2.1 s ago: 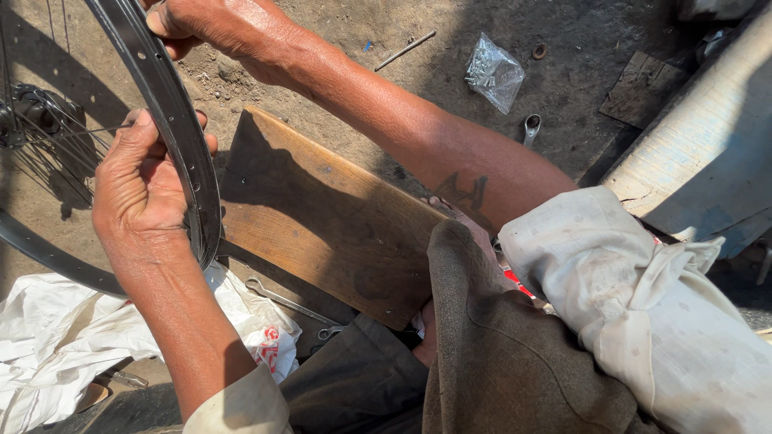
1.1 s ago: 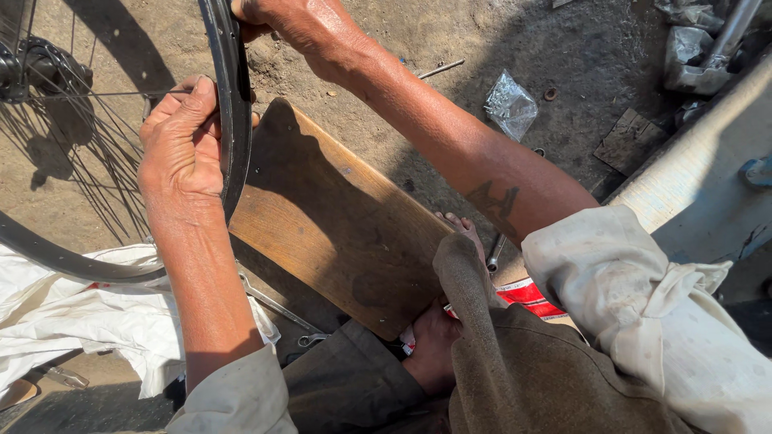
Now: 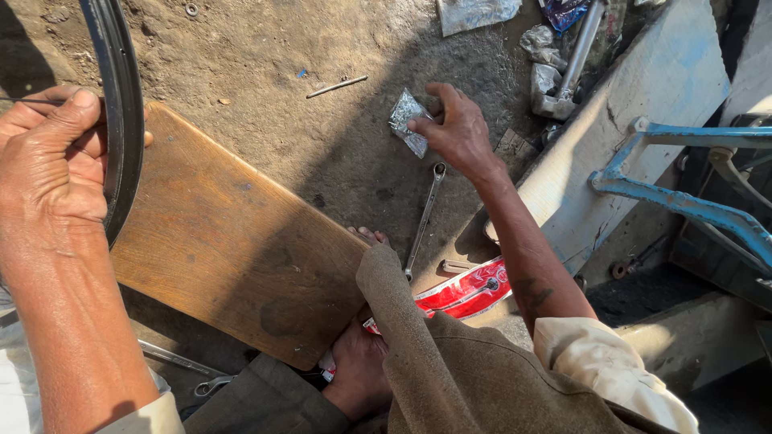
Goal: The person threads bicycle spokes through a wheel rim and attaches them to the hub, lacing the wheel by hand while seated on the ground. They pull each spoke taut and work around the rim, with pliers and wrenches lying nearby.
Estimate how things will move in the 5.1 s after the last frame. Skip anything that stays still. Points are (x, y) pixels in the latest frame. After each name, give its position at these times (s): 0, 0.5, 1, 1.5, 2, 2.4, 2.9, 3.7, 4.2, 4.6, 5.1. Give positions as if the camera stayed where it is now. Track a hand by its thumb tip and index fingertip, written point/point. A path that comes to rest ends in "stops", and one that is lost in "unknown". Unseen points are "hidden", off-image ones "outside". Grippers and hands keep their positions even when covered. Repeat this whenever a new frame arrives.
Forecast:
black spoked bicycle wheel: (54, 102) (23, 109) (19, 107) outside (1, 111) (4, 116) (11, 106) outside outside outside outside
small clear plastic bag: (411, 122) (388, 99) (399, 94) (403, 87) (408, 100) (403, 100) (431, 138) stops
bunch of silver spoke nipples: (403, 117) (374, 101) stops
left hand: (88, 93)/(86, 93) (104, 102)/(97, 98) (115, 101)/(108, 97) (127, 109)/(120, 107) (129, 111)/(123, 109) (129, 108)/(123, 107) (127, 107)/(125, 106) (131, 102)/(124, 101) (142, 97)/(134, 98) (158, 93)/(148, 92) (150, 94)/(137, 94)
right hand: (415, 128)/(431, 94) (391, 101)/(399, 95) (402, 106)/(404, 75) (410, 108)/(414, 68) (420, 104)/(426, 65) (414, 97)/(420, 67) (434, 119)/(435, 111) (402, 74)/(399, 68) (234, 106)/(230, 98) (209, 106)/(206, 99) (202, 99)/(199, 93)

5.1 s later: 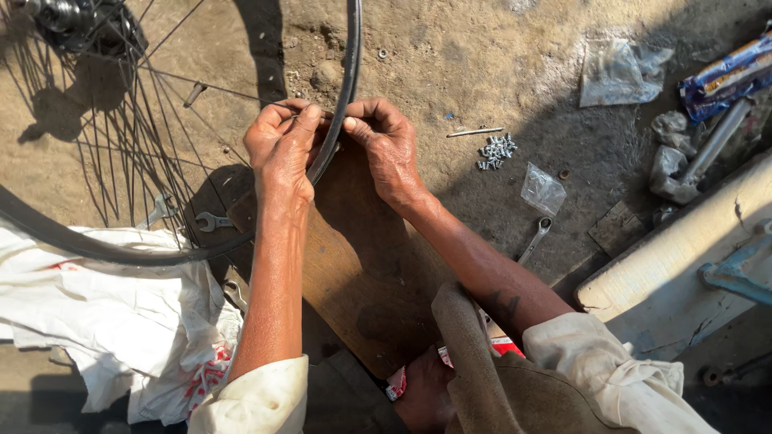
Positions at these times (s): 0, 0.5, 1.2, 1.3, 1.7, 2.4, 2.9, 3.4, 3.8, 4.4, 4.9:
black spoked bicycle wheel: (94, 30) (124, 57) (122, 55) (104, 42) (81, 25) (104, 26) (137, 41) (164, 99) (189, 150) (125, 24) (124, 20)
left hand: (311, 108)/(301, 105) (239, 85)/(231, 89) (242, 89)/(233, 94) (255, 94)/(247, 98) (302, 98)/(293, 97) (334, 96)/(326, 82) (361, 73)/(359, 77) (370, 75)/(364, 75) (365, 69)/(360, 43) (360, 78)/(354, 85) (358, 88)/(351, 99)
right hand: (347, 119)/(346, 114) (295, 116)/(293, 103) (284, 114)/(284, 102) (294, 118)/(296, 105) (329, 116)/(334, 112) (354, 103)/(362, 98) (368, 91)/(383, 84) (373, 89)/(388, 83) (370, 84)/(383, 77) (372, 99)/(382, 93) (369, 110)/(376, 104)

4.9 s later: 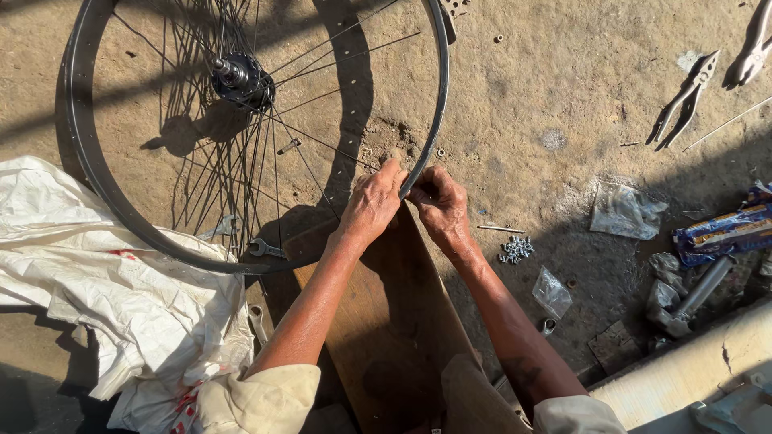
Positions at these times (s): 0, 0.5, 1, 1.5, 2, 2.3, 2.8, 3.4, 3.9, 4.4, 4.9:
left hand: (404, 171)/(395, 179) (401, 168)/(394, 175) (394, 170)/(386, 178) (308, 156)/(291, 149) (353, 210)/(345, 211) (358, 200)/(352, 202) (361, 189)/(355, 190) (380, 184)/(377, 192) (364, 191)/(359, 195) (350, 189)/(347, 193) (312, 168)/(306, 177)
right hand: (409, 190)/(416, 187) (405, 189)/(411, 187) (398, 187)/(406, 186) (404, 187)/(410, 184) (392, 184)/(424, 146) (417, 161)/(422, 138) (417, 154)/(430, 110) (427, 145)/(444, 109) (513, 230)/(514, 226) (500, 245)/(499, 238) (410, 226)/(409, 217)

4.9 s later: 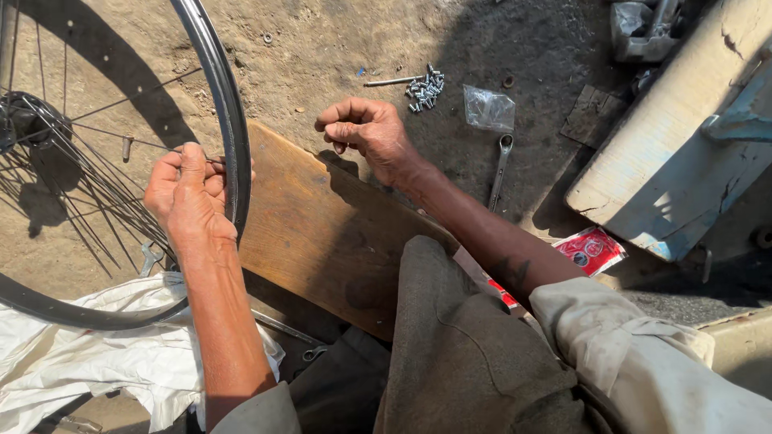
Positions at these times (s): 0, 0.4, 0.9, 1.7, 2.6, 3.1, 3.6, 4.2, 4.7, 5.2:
black spoked bicycle wheel: (30, 123) (17, 125) (30, 126) (31, 121) (36, 110) (63, 109) (80, 107) (67, 82) (57, 87) (35, 113)
left hand: (191, 142)/(197, 153) (163, 146)/(170, 160) (192, 153)/(180, 153) (206, 149)/(194, 148) (265, 127)/(255, 125) (283, 113)/(274, 115) (290, 100)/(283, 105) (284, 91)/(274, 93) (251, 72)/(248, 75) (202, 107)/(207, 113)
right hand: (330, 129)/(325, 120) (252, 147)/(244, 151) (229, 152)/(223, 155) (259, 166)/(252, 155) (299, 140)/(297, 134) (313, 132)/(313, 123) (322, 110)/(323, 105) outside (434, 19)/(435, 1) (283, 138)/(280, 132)

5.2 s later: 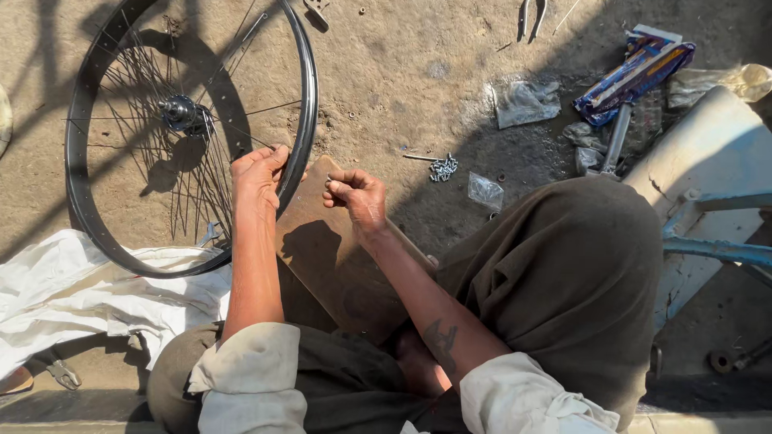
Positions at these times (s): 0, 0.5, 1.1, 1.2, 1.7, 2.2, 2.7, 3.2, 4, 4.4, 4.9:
black spoked bicycle wheel: (187, 118) (180, 119) (180, 118) (181, 117) (202, 115) (209, 109) (221, 117) (229, 124) stops
left hand: (285, 145)/(286, 150) (266, 159)/(264, 161) (288, 162)/(284, 162) (294, 163)/(291, 163) (331, 151)/(327, 151) (346, 145)/(339, 145) (353, 155)/(342, 147) (355, 161)/(361, 159) (360, 160)/(360, 167) (358, 158)/(354, 165) (358, 161)/(354, 164)
right hand: (331, 180)/(330, 177) (293, 175)/(296, 167) (308, 180)/(310, 173) (312, 180)/(313, 173) (344, 169)/(348, 165) (357, 162)/(360, 157) (362, 164)/(366, 159) (369, 170)/(366, 167) (373, 175)/(371, 170) (376, 177)/(372, 170) (369, 175)/(366, 168)

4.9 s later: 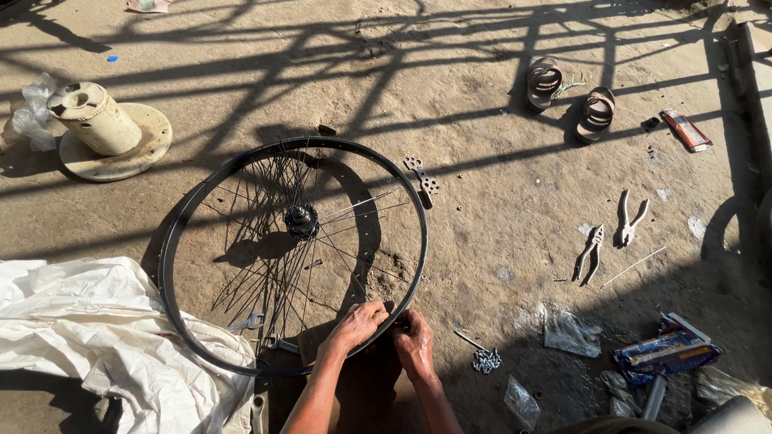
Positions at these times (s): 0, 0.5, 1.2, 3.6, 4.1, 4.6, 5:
black spoked bicycle wheel: (299, 229) (300, 225) (305, 222) stops
left hand: (389, 311)/(383, 312) (392, 309)/(389, 311) (394, 309)/(391, 305) (283, 295)/(279, 283) (298, 250)/(290, 229) (282, 236)/(279, 234) (320, 310)/(323, 315)
right hand: (396, 330)/(395, 322) (394, 322)/(398, 316) (714, 380)/outside (652, 233)/(628, 208) (582, 186)/(580, 171) (549, 229)/(548, 211) (406, 294)/(403, 276)

